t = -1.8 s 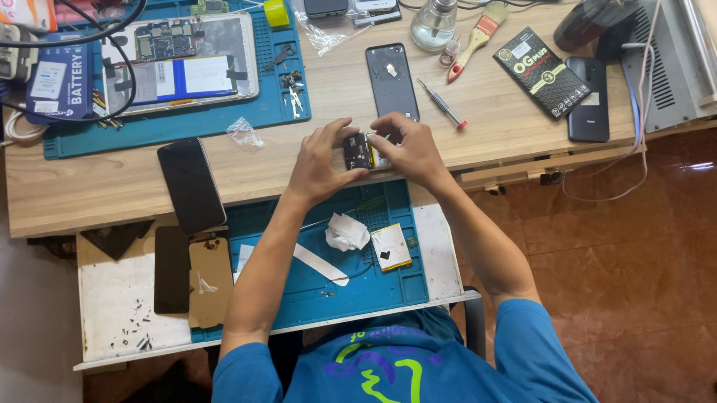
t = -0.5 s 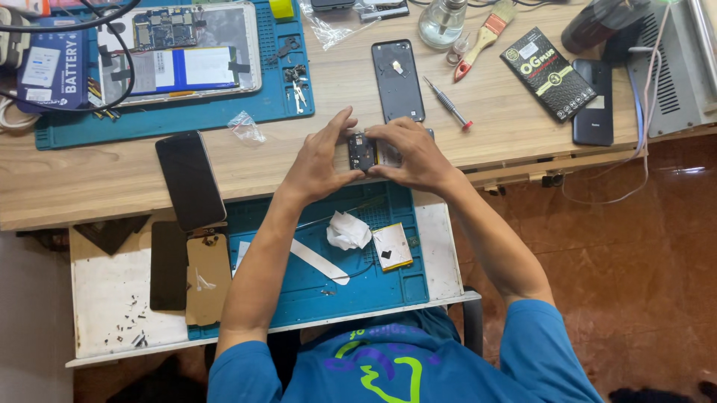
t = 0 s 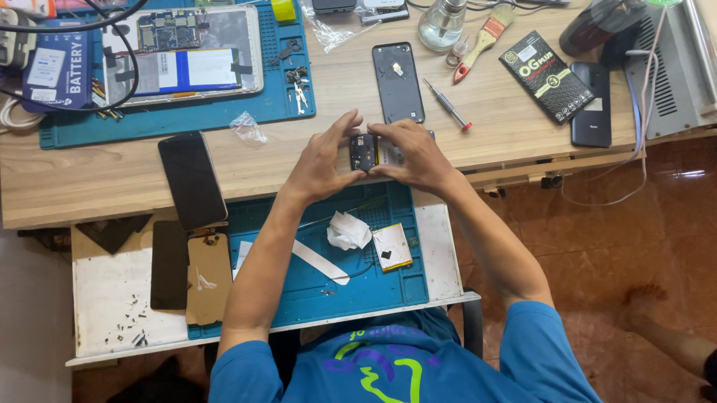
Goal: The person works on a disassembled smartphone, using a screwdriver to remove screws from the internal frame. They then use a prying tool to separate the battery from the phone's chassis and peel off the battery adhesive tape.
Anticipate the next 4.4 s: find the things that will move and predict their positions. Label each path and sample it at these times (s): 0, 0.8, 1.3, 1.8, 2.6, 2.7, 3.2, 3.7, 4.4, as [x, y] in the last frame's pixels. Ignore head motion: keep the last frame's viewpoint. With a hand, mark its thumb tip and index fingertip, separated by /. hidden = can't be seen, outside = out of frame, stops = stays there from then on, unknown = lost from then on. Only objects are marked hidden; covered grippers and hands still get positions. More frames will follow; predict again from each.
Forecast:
silver precision screwdriver with red cap: [448, 105] [404, 130] hidden hidden hidden hidden hidden hidden hidden
right hand: [374, 171]/[371, 127] [410, 138]/[411, 123] [374, 155]/[377, 151] [366, 154]/[375, 153] [366, 151]/[371, 150] [365, 153]/[364, 151] [361, 145]/[347, 126] [364, 144]/[347, 128] [365, 147]/[355, 138]

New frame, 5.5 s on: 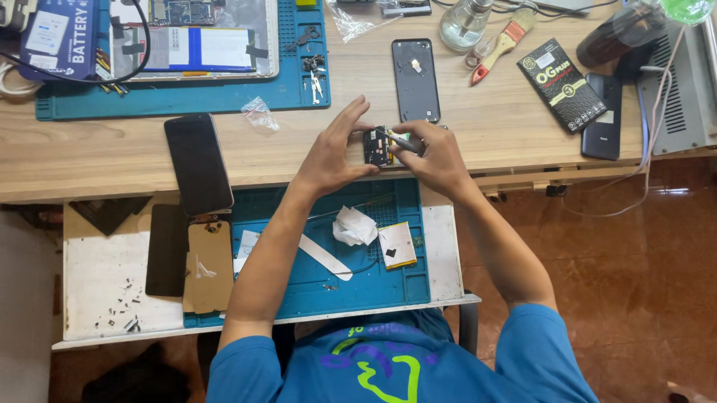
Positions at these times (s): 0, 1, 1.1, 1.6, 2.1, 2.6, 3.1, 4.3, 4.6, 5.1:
silver precision screwdriver with red cap: [403, 142] [391, 135] [391, 134] [392, 131] [391, 133] [391, 134] [386, 133] [463, 75] [445, 103] [445, 99]
small black motherboard cover plate: [376, 147] [378, 149] [378, 149] [377, 148] [376, 150] [375, 150] [372, 150] [445, 72] [424, 86] [426, 87]
left hand: [381, 172]/[371, 105] [377, 172]/[371, 109] [377, 173]/[371, 109] [378, 173]/[370, 113] [379, 173]/[373, 116] [376, 175]/[374, 119] [371, 173]/[374, 123] [296, 116]/[328, 103] stops
right hand: [394, 151]/[392, 129] [386, 147]/[384, 128] [387, 147]/[384, 129] [385, 145]/[384, 126] [382, 149]/[380, 128] [382, 148]/[380, 128] [378, 149]/[378, 130] [443, 79]/[452, 76] [439, 96]/[436, 96] [438, 96]/[438, 95]

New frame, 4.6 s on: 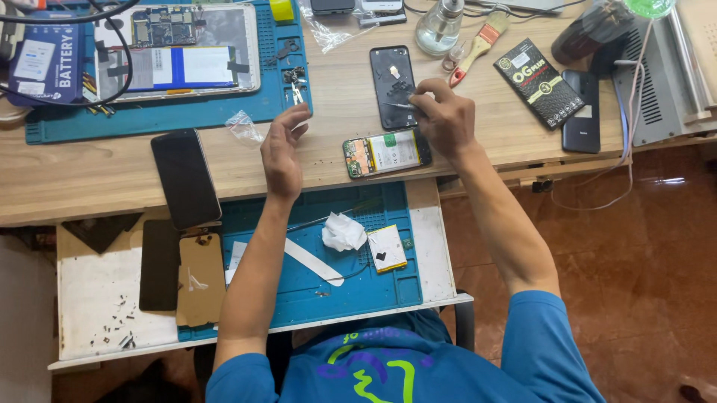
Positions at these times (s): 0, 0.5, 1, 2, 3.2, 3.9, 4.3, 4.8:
silver precision screwdriver with red cap: [422, 107] [423, 104] [427, 95] [445, 101] [362, 132] [412, 94] [338, 157] [338, 152]
small black motherboard cover plate: [401, 93] [404, 94] [407, 87] [399, 71] stops
left hand: [272, 127]/[308, 113] [273, 126]/[310, 115] [277, 126]/[313, 117] [307, 150]/[307, 142] [306, 158]/[296, 161] [316, 162]/[312, 162] [291, 148]/[293, 153] [278, 137]/[281, 144]
right hand: [416, 101]/[413, 101] [416, 102]/[415, 100] [416, 93]/[416, 92] [428, 103]/[431, 96] [362, 133]/[361, 132] [406, 97]/[412, 97] [346, 164]/[341, 161] [342, 156]/[339, 147]

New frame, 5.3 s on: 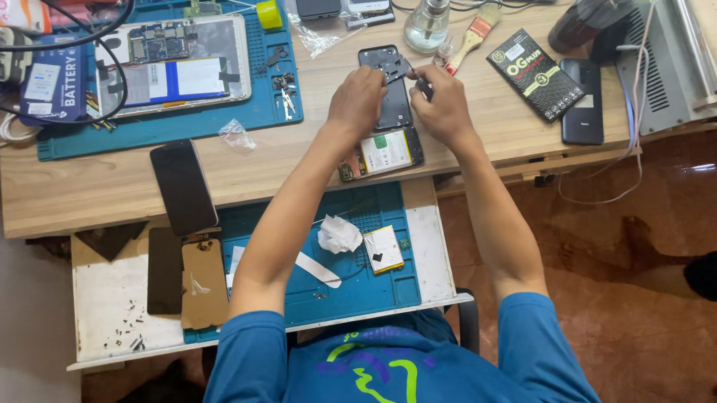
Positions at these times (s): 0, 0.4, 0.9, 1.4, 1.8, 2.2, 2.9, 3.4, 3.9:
opened smartphone with exposed battery: [380, 154] [380, 154] [371, 153] [358, 159] [337, 175] [338, 207] stops
silver precision screwdriver with red cap: [421, 83] [434, 114] [424, 103] [433, 111] stops
left hand: [384, 91]/[379, 89] [347, 99]/[347, 87] [350, 185]/[330, 134] [334, 190]/[301, 127] [338, 190]/[334, 164] [339, 206]/[339, 190] [339, 207]/[339, 192] [342, 209]/[344, 195] [343, 210]/[342, 198]
right hand: [415, 89]/[408, 78] [434, 123]/[432, 96] [403, 140]/[404, 114] [367, 183]/[355, 132] [339, 212]/[353, 155] [383, 245]/[391, 235] [361, 259]/[381, 237] [370, 252]/[386, 232] [347, 268]/[377, 235]

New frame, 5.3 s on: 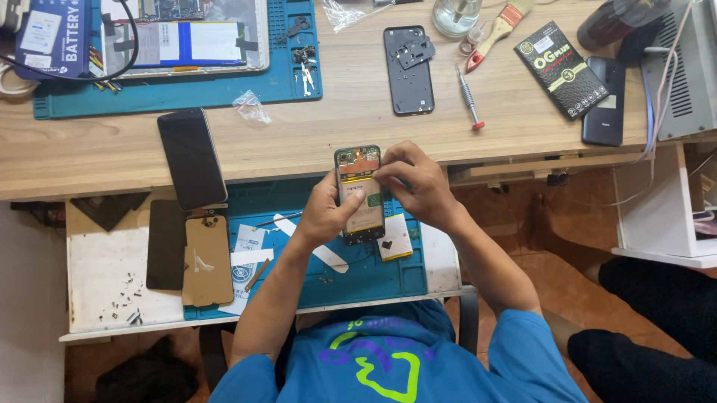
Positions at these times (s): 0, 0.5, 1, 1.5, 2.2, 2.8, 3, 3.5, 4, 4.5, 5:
opened smartphone with exposed battery: [360, 194] [340, 167] [347, 169] [348, 171] [348, 173] [351, 177] [347, 175] [340, 172] [344, 174] [339, 171] [339, 169]
left hand: [363, 192]/[366, 176] [347, 178]/[337, 148] [355, 186]/[346, 155] [351, 184]/[342, 154] [357, 186]/[343, 159] [357, 186]/[344, 162] [352, 182]/[339, 159] [346, 181]/[331, 159] [352, 184]/[336, 160] [347, 179]/[331, 155] [346, 178]/[330, 154]
right hand: [380, 176]/[376, 175] [365, 178]/[370, 163] [370, 163]/[372, 158] [372, 163]/[374, 160] [369, 166]/[374, 164] [385, 149]/[378, 156] [377, 173]/[375, 145] [374, 173]/[374, 169] [378, 173]/[376, 172] stops

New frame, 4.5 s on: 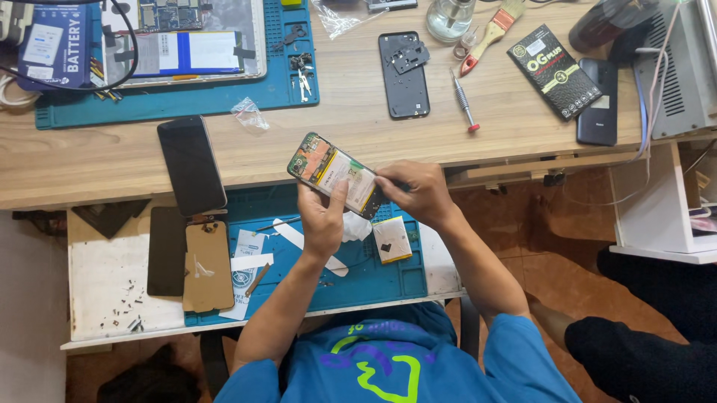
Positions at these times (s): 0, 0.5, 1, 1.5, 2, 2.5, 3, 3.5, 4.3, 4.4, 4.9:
opened smartphone with exposed battery: [336, 176] [337, 174] [337, 175] [348, 181] [353, 182] [352, 183] [341, 175] [368, 181] [353, 159] [353, 161] [347, 190]
left hand: [345, 184]/[328, 161] [344, 182]/[328, 160] [342, 185]/[328, 162] [358, 193]/[342, 168] [365, 193]/[348, 167] [363, 195]/[347, 167] [347, 187]/[328, 162] [351, 204]/[346, 165] [347, 182]/[352, 171] [346, 183]/[352, 177] [355, 209]/[353, 202]
right hand: [376, 177]/[371, 176] [378, 174]/[373, 173] [376, 170]/[371, 171] [361, 171]/[362, 161] [368, 165]/[366, 165] [366, 169]/[366, 165] [376, 175]/[375, 139] [386, 166]/[389, 122] [339, 186]/[358, 171] [343, 175]/[356, 173] [342, 187]/[349, 198]

